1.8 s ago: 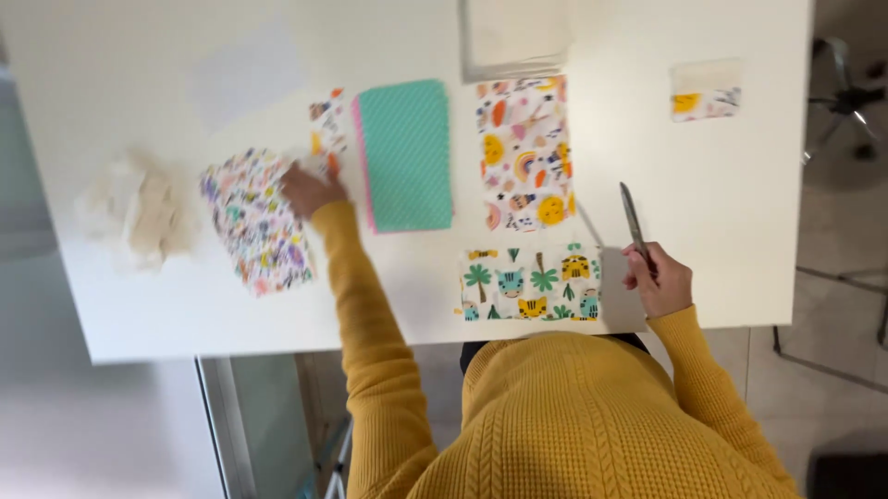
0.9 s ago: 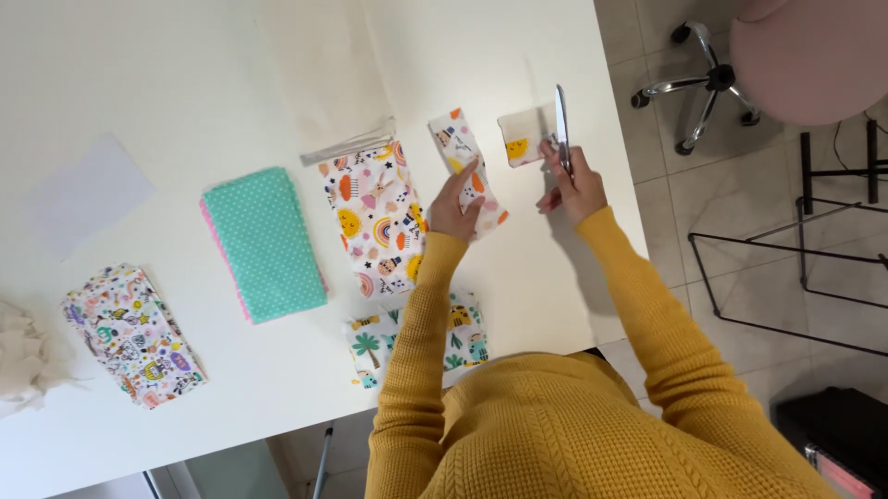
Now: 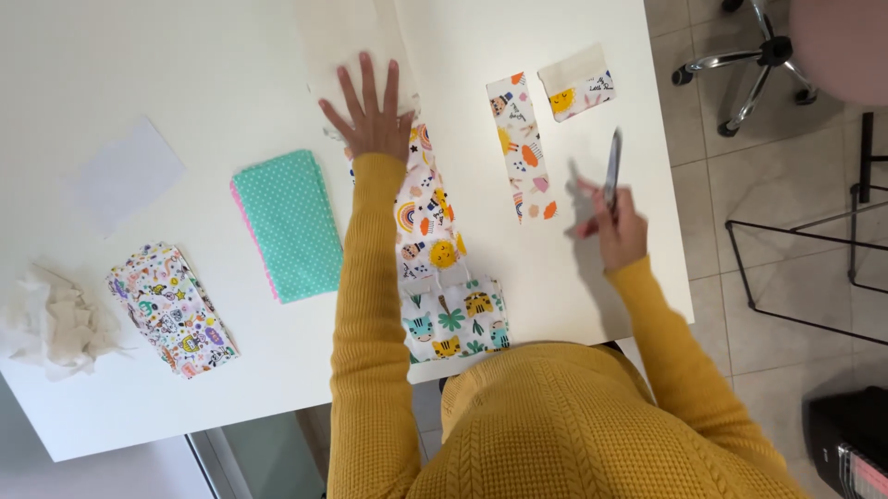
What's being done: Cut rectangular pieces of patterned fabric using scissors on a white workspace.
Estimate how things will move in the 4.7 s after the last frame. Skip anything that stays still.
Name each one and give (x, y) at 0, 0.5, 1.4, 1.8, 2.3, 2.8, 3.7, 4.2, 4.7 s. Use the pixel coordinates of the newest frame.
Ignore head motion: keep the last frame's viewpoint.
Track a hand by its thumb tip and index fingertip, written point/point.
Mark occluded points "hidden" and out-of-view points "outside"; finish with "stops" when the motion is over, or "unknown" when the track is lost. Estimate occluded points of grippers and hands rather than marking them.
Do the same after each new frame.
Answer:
metal scissors: (612, 180) (557, 236) (455, 343) (525, 322) (546, 309) (545, 310) (583, 288) (619, 264) (593, 333)
patterned fabric piece with yellow sun: (420, 215) (434, 234) (433, 188) (428, 191) (431, 191) (433, 189) (536, 324) (576, 313) (570, 319)
stack of sun and rainbow fabric: (420, 215) (433, 233) (432, 184) (425, 177) stops
stack of beige fabric: (358, 58) (381, 62) stops
left hand: (415, 109)/(389, 60) (452, 189)/(432, 140) (460, 262)/(455, 246) (452, 250)/(455, 239) (459, 248)/(457, 238) (459, 247)/(456, 240) (520, 291)/(520, 282) (510, 283)/(506, 265) (487, 300)/(504, 291)
right hand: (601, 195)/(601, 202) (566, 259)/(561, 246) (496, 353)/(462, 333) (529, 336)/(525, 329) (546, 327)/(547, 325) (545, 328)/(546, 327) (567, 311)/(587, 291) (617, 283)/(633, 276) (607, 329)/(611, 324)

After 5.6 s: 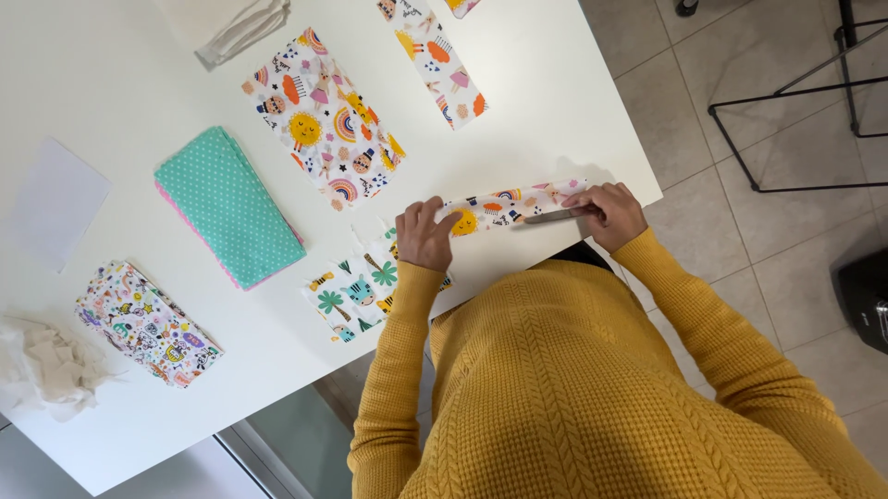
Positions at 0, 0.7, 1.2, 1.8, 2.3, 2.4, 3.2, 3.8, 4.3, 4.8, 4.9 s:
metal scissors: (566, 213) (586, 228) (618, 252) (592, 270) (584, 246) (583, 244) (582, 240) (574, 245) (584, 248) (583, 231) (583, 232)
patterned fabric piece with yellow sun: (513, 208) (539, 172) (550, 152) (555, 146) (554, 145) (555, 145) (558, 146) (557, 144) (556, 147) (558, 163) (558, 163)
left hand: (443, 224)/(457, 214) (559, 202)/(525, 135) (554, 202)/(550, 108) (557, 201)/(553, 102) (561, 202)/(550, 106) (562, 202)/(549, 107) (566, 208)/(552, 104) (570, 207)/(551, 103) (564, 207)/(550, 105) (562, 220)/(550, 121) (565, 221)/(551, 122)
right hand: (589, 213)/(577, 208) (587, 257)/(594, 257) (632, 269)/(601, 255) (593, 305)/(587, 305) (599, 277)/(569, 281) (597, 272)/(567, 275) (600, 277)/(567, 280) (585, 281)/(566, 285) (609, 281)/(571, 288) (599, 263)/(566, 270) (598, 264)/(566, 270)

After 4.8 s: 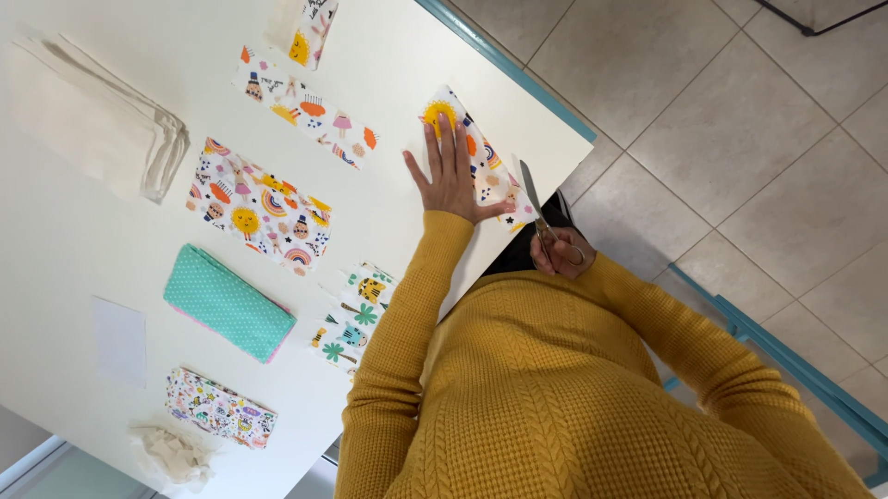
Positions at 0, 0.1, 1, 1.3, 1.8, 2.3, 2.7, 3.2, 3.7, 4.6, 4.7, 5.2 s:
metal scissors: (538, 215) (537, 215) (524, 208) (518, 208) (504, 204) (498, 201) (479, 193) (474, 193) (447, 176) (428, 124) (419, 135) (383, 165)
patterned fabric piece with yellow sun: (481, 159) (480, 161) (479, 170) (476, 171) (476, 172) (473, 174) (474, 177) (473, 178) (468, 179) (439, 185) (436, 187) (408, 206)
left hand: (514, 211)/(451, 126) (516, 211)/(452, 127) (518, 220)/(455, 138) (519, 222)/(455, 139) (520, 222)/(455, 140) (518, 223)/(455, 141) (511, 218)/(456, 142) (511, 221)/(455, 143) (513, 225)/(454, 144) (483, 209)/(416, 147) (442, 174)/(390, 136) (404, 171)/(392, 165)
right hand: (560, 246)/(539, 257) (559, 247)/(539, 257) (554, 237)/(536, 251) (544, 236)/(535, 249) (535, 217)/(528, 239) (521, 216)/(518, 230) (514, 199)/(509, 224) (502, 198)/(508, 217) (489, 179)/(492, 203) (496, 147)/(507, 123) (504, 140)/(491, 108) (496, 171)/(484, 125)

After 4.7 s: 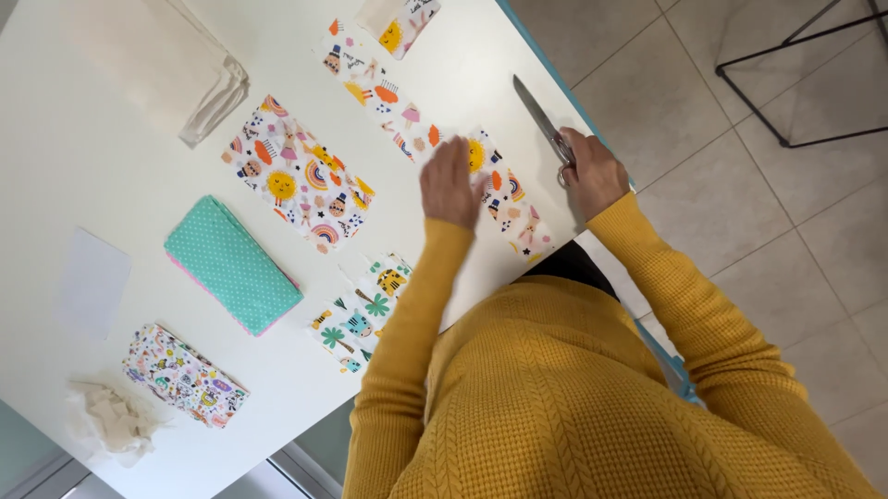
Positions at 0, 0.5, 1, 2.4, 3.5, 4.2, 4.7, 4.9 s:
metal scissors: (549, 132) (510, 151) (461, 144) stops
patterned fabric piece with yellow sun: (504, 194) (485, 203) (398, 110) (335, 74) (310, 67) stops
patterned fabric piece with rainbow: (298, 173) (298, 173) (298, 173) (298, 173) (304, 178) (434, 201) (458, 185) (460, 188)
left hand: (497, 188)/(462, 141) (469, 175)/(462, 166) (379, 61)/(352, 21) (334, 208)/(328, 203) (356, 216)/(353, 212) (368, 190)/(357, 177) (395, 209)/(399, 201) (399, 209)/(400, 203)
right hand: (567, 168)/(565, 137) (554, 194)/(556, 150) (434, 148)/(442, 149) (366, 152)/(345, 96) (373, 207)/(368, 201) (479, 188)/(477, 170) (524, 190)/(511, 186) (528, 197)/(513, 192)

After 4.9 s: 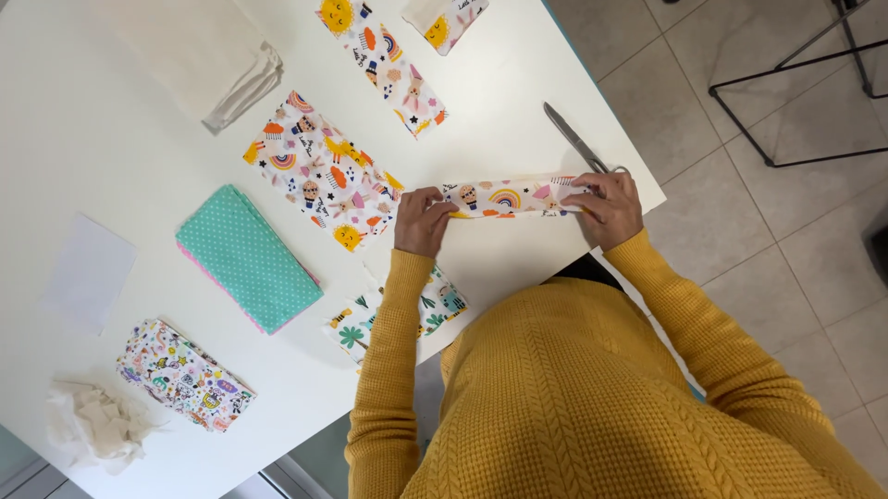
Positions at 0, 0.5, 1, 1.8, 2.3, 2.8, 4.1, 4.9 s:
metal scissors: (580, 146) (580, 146) (580, 146) (580, 146) (602, 151) (692, 223) (648, 280) (621, 252)
patterned fabric piece with rainbow: (509, 197) (512, 198) (512, 198) (519, 190) (539, 189) (563, 178) (568, 169) (562, 169)
left hand: (448, 215)/(451, 209) (445, 214)/(450, 209) (443, 213)/(449, 206) (542, 216)/(484, 161) (547, 220)/(512, 145) (548, 223)/(537, 136) (558, 228)/(531, 131) (549, 229)/(530, 130)
right hand: (578, 210)/(567, 204) (579, 213)/(568, 208) (582, 214)/(569, 210) (578, 208)/(574, 194) (600, 162)/(618, 157) (641, 237)/(613, 233) (618, 316)/(591, 321) (590, 290)/(567, 297)

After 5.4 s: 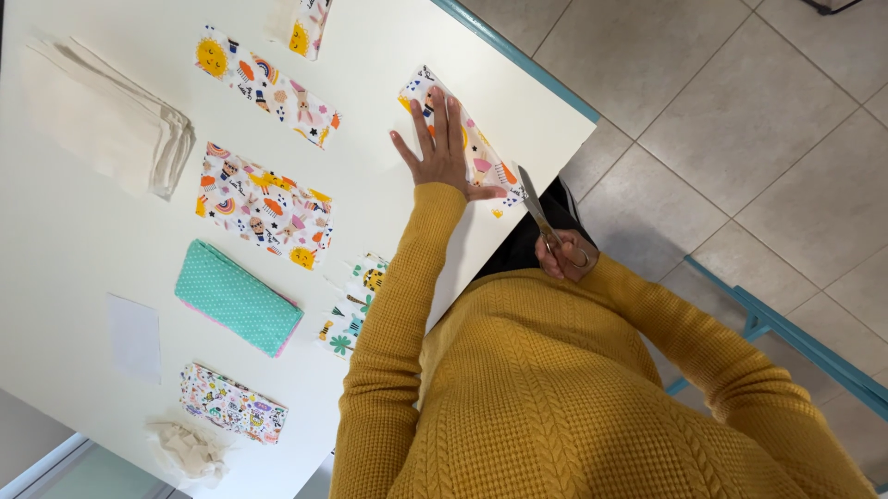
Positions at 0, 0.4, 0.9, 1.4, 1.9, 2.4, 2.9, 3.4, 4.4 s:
metal scissors: (540, 218) (538, 214) (542, 218) (539, 215) (539, 214) (526, 201) (523, 196) (506, 184) (490, 159)
patterned fabric piece with rainbow: (462, 143) (481, 165) (485, 171) (492, 181) stops
left hand: (507, 197)/(445, 103) (524, 219)/(462, 127) (531, 225)/(470, 135) (536, 234)/(481, 148) (534, 232)/(481, 148) (524, 221)/(473, 149) (523, 216)/(475, 150) (525, 219)/(472, 151) (537, 236)/(472, 152)
right hand: (566, 245)/(543, 257) (564, 242)/(537, 254) (561, 251)/(550, 260) (566, 239)/(543, 255) (557, 243)/(547, 253) (552, 214)/(534, 239) (535, 219)/(536, 234) (522, 198)/(521, 221) (499, 177)/(507, 192)

